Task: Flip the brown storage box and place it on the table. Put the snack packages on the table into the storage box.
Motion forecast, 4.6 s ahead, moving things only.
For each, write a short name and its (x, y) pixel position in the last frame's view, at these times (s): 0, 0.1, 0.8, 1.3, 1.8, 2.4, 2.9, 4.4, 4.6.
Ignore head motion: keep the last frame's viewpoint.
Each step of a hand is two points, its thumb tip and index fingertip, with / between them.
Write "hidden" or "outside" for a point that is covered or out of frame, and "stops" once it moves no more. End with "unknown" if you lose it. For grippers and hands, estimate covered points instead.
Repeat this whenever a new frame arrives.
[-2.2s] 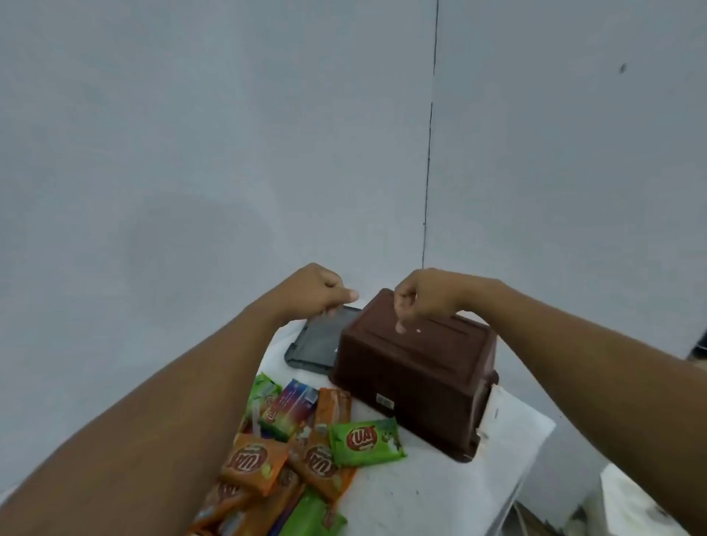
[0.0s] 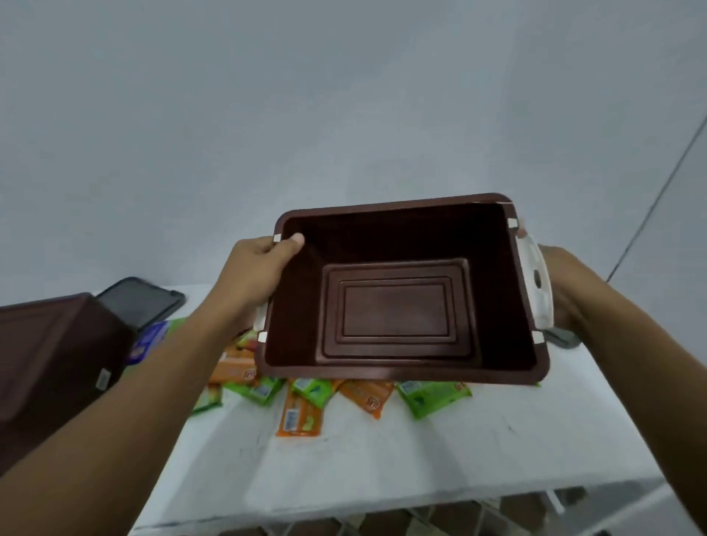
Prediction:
brown storage box: (400, 293) (384, 317) (364, 436) (361, 409) (349, 378) (347, 421) (354, 438) (340, 417) (340, 417)
left hand: (301, 232)/(305, 257) (286, 255)/(282, 289) (256, 351)/(260, 355) (257, 339)/(265, 360) (260, 316)/(263, 342) (248, 346)/(250, 373) (249, 358)/(249, 390) (313, 268)/(316, 267) (332, 286)/(335, 284)
right hand: (518, 239)/(509, 267) (508, 226)/(473, 283) (443, 339)/(441, 364) (439, 317)/(433, 349) (426, 299)/(421, 327) (422, 332)/(425, 371) (426, 339)/(435, 384) (385, 266)/(380, 265) (379, 268)/(372, 269)

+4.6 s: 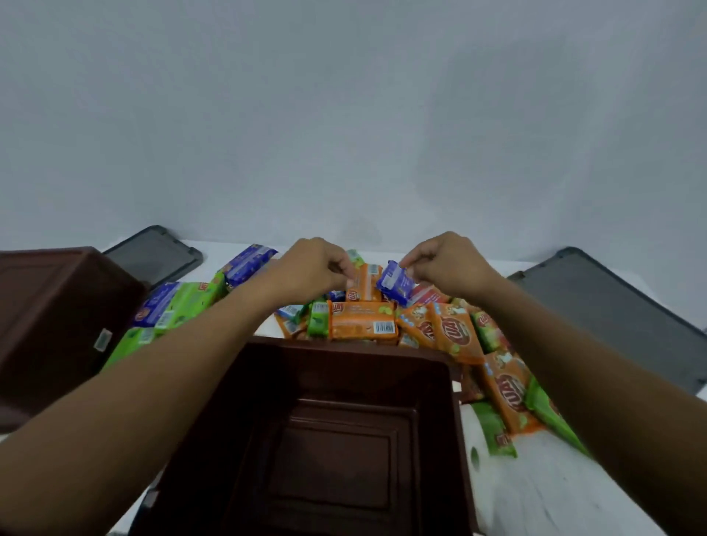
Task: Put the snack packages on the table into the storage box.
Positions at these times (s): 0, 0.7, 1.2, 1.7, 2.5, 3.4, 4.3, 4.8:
orange snack package: (362, 319) (369, 325) (363, 298) (354, 285) (305, 375) (314, 414) (297, 429) (294, 421)
blue snack package: (395, 283) (380, 283) (404, 275) (419, 265) (382, 366) (363, 409) (362, 420) (375, 425)
left hand: (348, 283)/(351, 282) (366, 341)/(374, 291) (360, 305)/(356, 298) (366, 326)/(356, 269) (304, 421)/(318, 357) (298, 457)/(319, 386) (304, 439)/(328, 409) (300, 294)/(299, 294)
right hand: (413, 268)/(404, 269) (376, 299)/(372, 282) (410, 267)/(408, 259) (410, 284)/(419, 252) (347, 433)/(361, 344) (353, 458)/(359, 388) (357, 454)/(347, 396) (350, 319)/(348, 308)

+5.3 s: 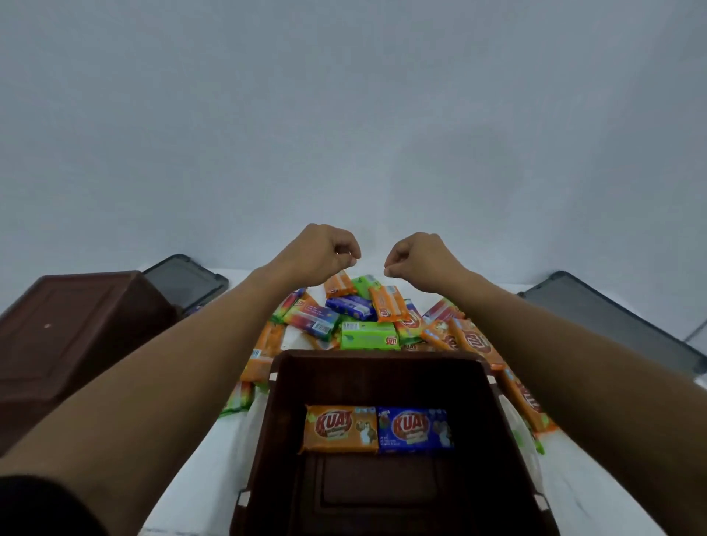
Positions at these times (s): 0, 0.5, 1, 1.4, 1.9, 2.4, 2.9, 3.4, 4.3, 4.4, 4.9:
orange snack package: (339, 285) (339, 285) (338, 281) (336, 267) (324, 305) (329, 394) (353, 428) (355, 429) (349, 429) (344, 421) (344, 421)
orange snack package: (388, 303) (388, 303) (392, 299) (399, 282) (399, 299) (418, 373) (402, 423) (399, 423) (400, 423) (415, 420) (415, 420)
left hand: (351, 258)/(355, 259) (338, 280)/(335, 279) (348, 286)/(332, 284) (331, 281)/(347, 269) (339, 286)/(366, 272) (342, 424)/(366, 370) (340, 467)/(358, 398) (352, 463)/(364, 393) (345, 436)/(352, 419) (350, 423)/(356, 423) (349, 290)/(349, 291)
right hand: (386, 270)/(388, 273) (372, 299)/(399, 295) (378, 307)/(396, 297) (412, 278)/(413, 275) (386, 324)/(392, 299) (406, 410)/(406, 349) (409, 457)/(398, 394) (406, 460)/(393, 390) (404, 451)/(399, 409) (396, 439)/(392, 401) (403, 292)/(400, 293)

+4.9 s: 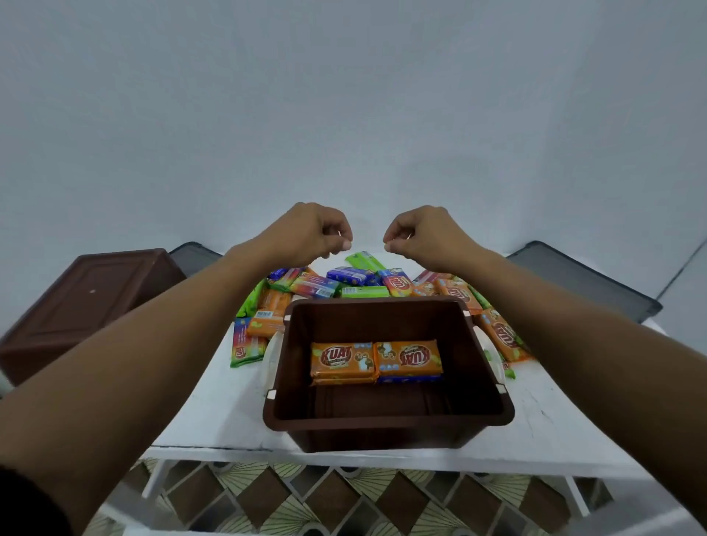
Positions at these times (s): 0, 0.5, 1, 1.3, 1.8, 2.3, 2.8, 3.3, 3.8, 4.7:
blue snack package: (350, 275) (350, 275) (350, 275) (353, 275) (357, 243) (343, 252) (340, 363) (345, 398) (349, 404) (350, 413)
green snack package: (366, 262) (366, 262) (366, 262) (364, 259) (366, 248) (391, 231) (416, 359) (404, 400) (406, 404) (408, 411)
left hand: (346, 243)/(346, 244) (350, 234)/(361, 237) (336, 271)/(360, 263) (340, 281)/(364, 267) (354, 247)/(354, 252) (359, 246)/(363, 251) (355, 355)/(368, 360) (356, 396)/(368, 397) (359, 397)/(374, 396) (367, 405)/(357, 395)
right hand: (390, 243)/(387, 244) (382, 233)/(383, 236) (370, 259)/(374, 258) (359, 268)/(376, 257) (365, 248)/(368, 249) (376, 218)/(363, 230) (398, 378)/(386, 355) (403, 418)/(388, 392) (406, 410)/(395, 397) (412, 392)/(394, 398)

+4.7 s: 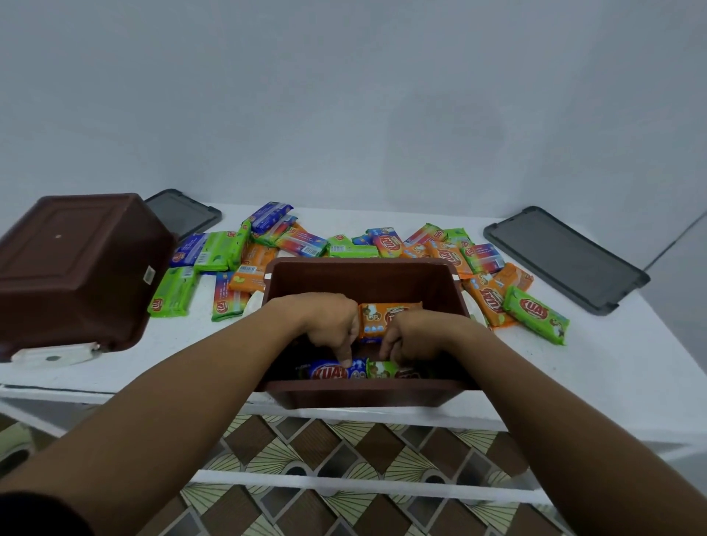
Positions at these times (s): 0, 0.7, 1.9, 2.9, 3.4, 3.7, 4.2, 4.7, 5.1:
green snack package: (353, 252) (353, 252) (353, 263) (307, 214) (320, 312) (322, 350) (330, 360) (331, 364) (329, 369)
rainbow snack package: (387, 243) (387, 243) (390, 250) (381, 197) (403, 322) (391, 357) (394, 359) (396, 363) (401, 367)
left hand: (350, 363)/(340, 353) (367, 220)/(330, 228) (364, 269)/(357, 254) (327, 193)/(345, 213) (337, 334)/(347, 331) (337, 372)/(350, 352) (332, 369)/(353, 347) (324, 365)/(343, 360) (332, 357)/(352, 345)
right hand: (395, 352)/(378, 357) (365, 221)/(378, 220) (370, 245)/(393, 236) (380, 204)/(364, 204) (391, 336)/(379, 324) (390, 377)/(377, 351) (393, 372)/(372, 344) (403, 365)/(376, 355) (404, 365)/(375, 350)

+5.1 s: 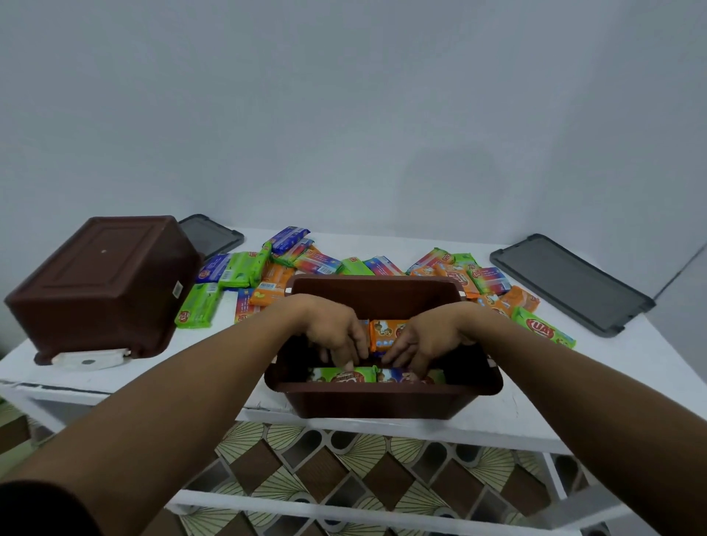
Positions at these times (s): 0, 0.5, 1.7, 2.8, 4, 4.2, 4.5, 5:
green snack package: (261, 263) hidden (259, 267) (309, 238) (354, 331) (352, 334) (348, 328) (348, 328)
rainbow snack package: (317, 263) (317, 263) (312, 255) (354, 230) (408, 330) stops
left hand: (346, 366)/(365, 357) (358, 252)/(361, 249) (274, 263)/(251, 254) (324, 250)/(327, 230) (356, 357)/(371, 304) (351, 349)/(351, 321) (348, 335)/(338, 331) (338, 277)/(338, 278)
right hand: (414, 376)/(386, 362) (392, 248)/(391, 247) (310, 261)/(321, 257) (346, 248)/(350, 237) (407, 347)/(395, 303) (407, 348)/(403, 318) (406, 340)/(418, 327) (375, 280)/(375, 278)

